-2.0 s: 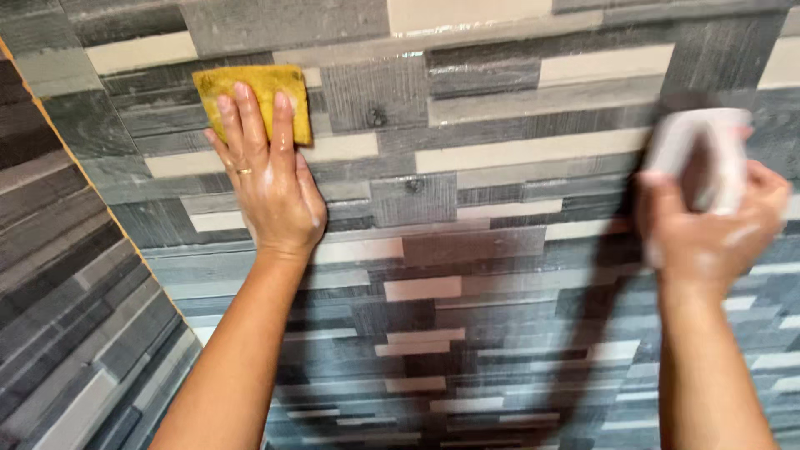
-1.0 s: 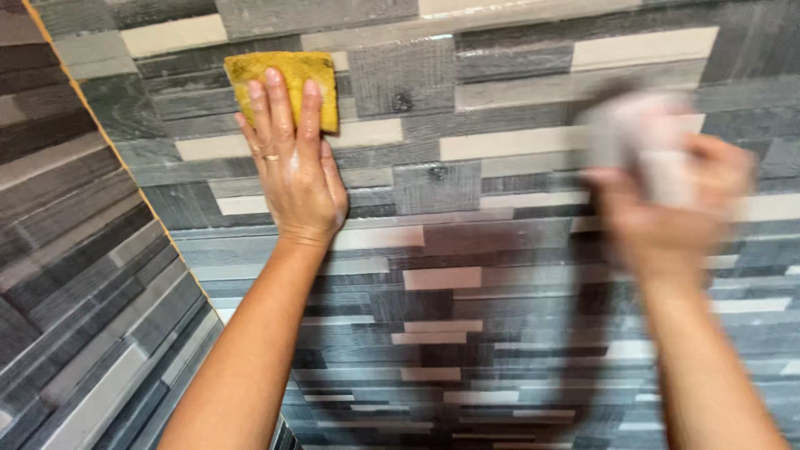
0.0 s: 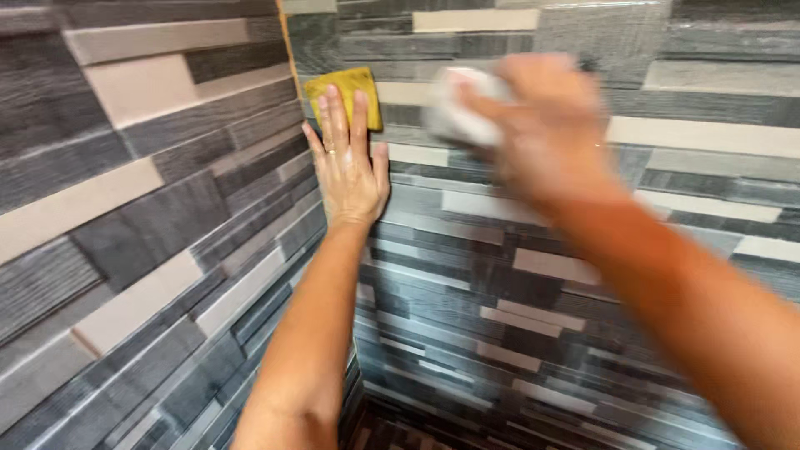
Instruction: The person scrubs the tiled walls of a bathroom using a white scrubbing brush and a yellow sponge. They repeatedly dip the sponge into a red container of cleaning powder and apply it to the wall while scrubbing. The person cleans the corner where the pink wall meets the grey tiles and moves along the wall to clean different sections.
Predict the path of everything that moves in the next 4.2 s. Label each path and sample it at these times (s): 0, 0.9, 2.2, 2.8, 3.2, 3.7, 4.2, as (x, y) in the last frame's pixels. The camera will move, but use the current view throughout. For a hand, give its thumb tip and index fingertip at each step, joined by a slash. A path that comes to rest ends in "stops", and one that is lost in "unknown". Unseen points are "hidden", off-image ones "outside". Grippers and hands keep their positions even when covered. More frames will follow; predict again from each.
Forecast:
yellow sponge: (344, 99) (331, 122) (332, 128) (324, 131) (327, 137) (324, 132) (321, 140)
white scrubbing brush: (475, 108) (481, 119) (386, 164) (351, 85) (309, 89) (307, 85) (294, 89)
left hand: (382, 142)/(355, 92) (381, 176)/(345, 120) (372, 183)/(343, 125) (368, 177)/(336, 136) stops
right hand: (483, 130)/(464, 97) (509, 150)/(459, 116) (389, 161)/(393, 145) (374, 105)/(338, 74) (341, 96)/(295, 63) (334, 98)/(289, 67) (323, 102)/(277, 67)

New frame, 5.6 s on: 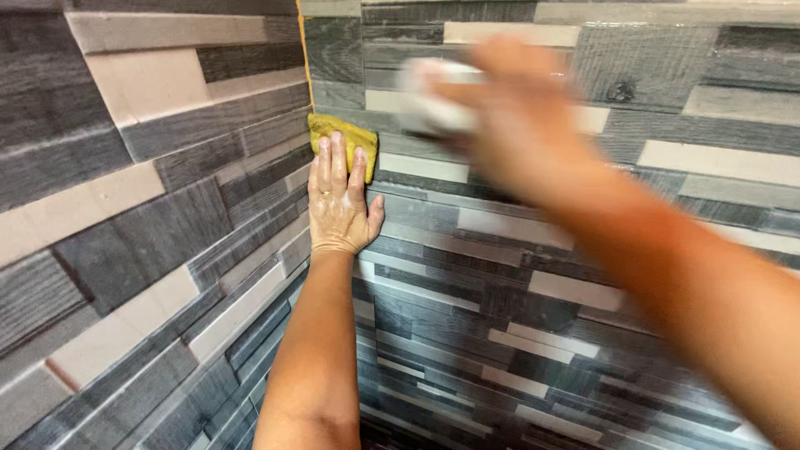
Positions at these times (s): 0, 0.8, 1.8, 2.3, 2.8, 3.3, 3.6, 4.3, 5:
yellow sponge: (344, 145) (339, 145) (381, 139) outside outside outside outside (507, 426) hidden
white scrubbing brush: (444, 96) (566, 123) outside outside outside outside outside (601, 421) outside
left hand: (382, 194)/(361, 147) (377, 196)/(354, 148) (411, 149)/(383, 126) outside outside outside outside outside/(513, 438) outside
right hand: (452, 143)/(442, 94) (563, 148)/(545, 115) outside outside outside outside outside (585, 439)/(612, 401) outside

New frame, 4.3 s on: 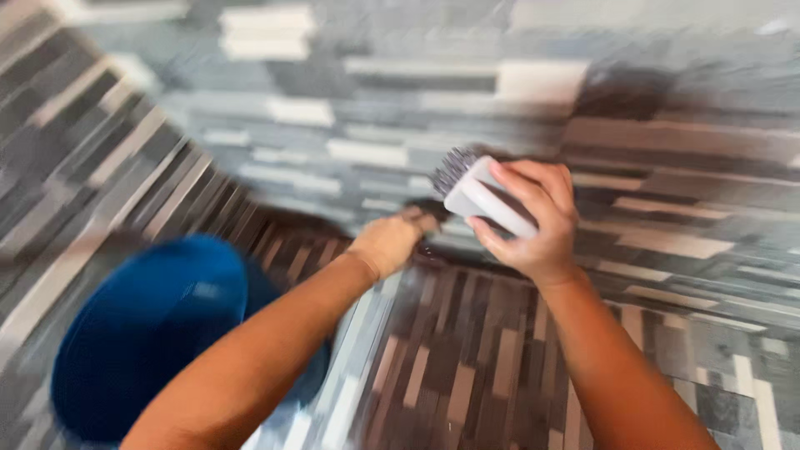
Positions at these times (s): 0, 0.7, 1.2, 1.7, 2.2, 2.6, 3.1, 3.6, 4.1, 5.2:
yellow sponge: (425, 221) hidden hidden hidden hidden (436, 295) (498, 231) (620, 106) outside hidden
white scrubbing brush: (485, 194) (326, 390) (295, 395) (389, 290) (427, 259) (414, 249) (521, 265) (579, 223) outside outside
red plastic dipper: hidden outside outside (255, 425) (402, 310) (430, 302) (436, 273) hidden hidden hidden
left hand: (417, 251)/(431, 232) (236, 433)/(254, 418) outside (312, 437)/(308, 425) (426, 347)/(429, 336) (449, 314)/(448, 308) (472, 296)/(477, 292) (620, 97)/(638, 100) outside unknown
right hand: (471, 216)/(494, 168) (320, 423)/(297, 404) (291, 426)/(262, 399) (386, 311)/(365, 287) (426, 279)/(415, 251) (417, 271)/(397, 233) (527, 291)/(487, 239) (585, 249)/(575, 197) outside outside

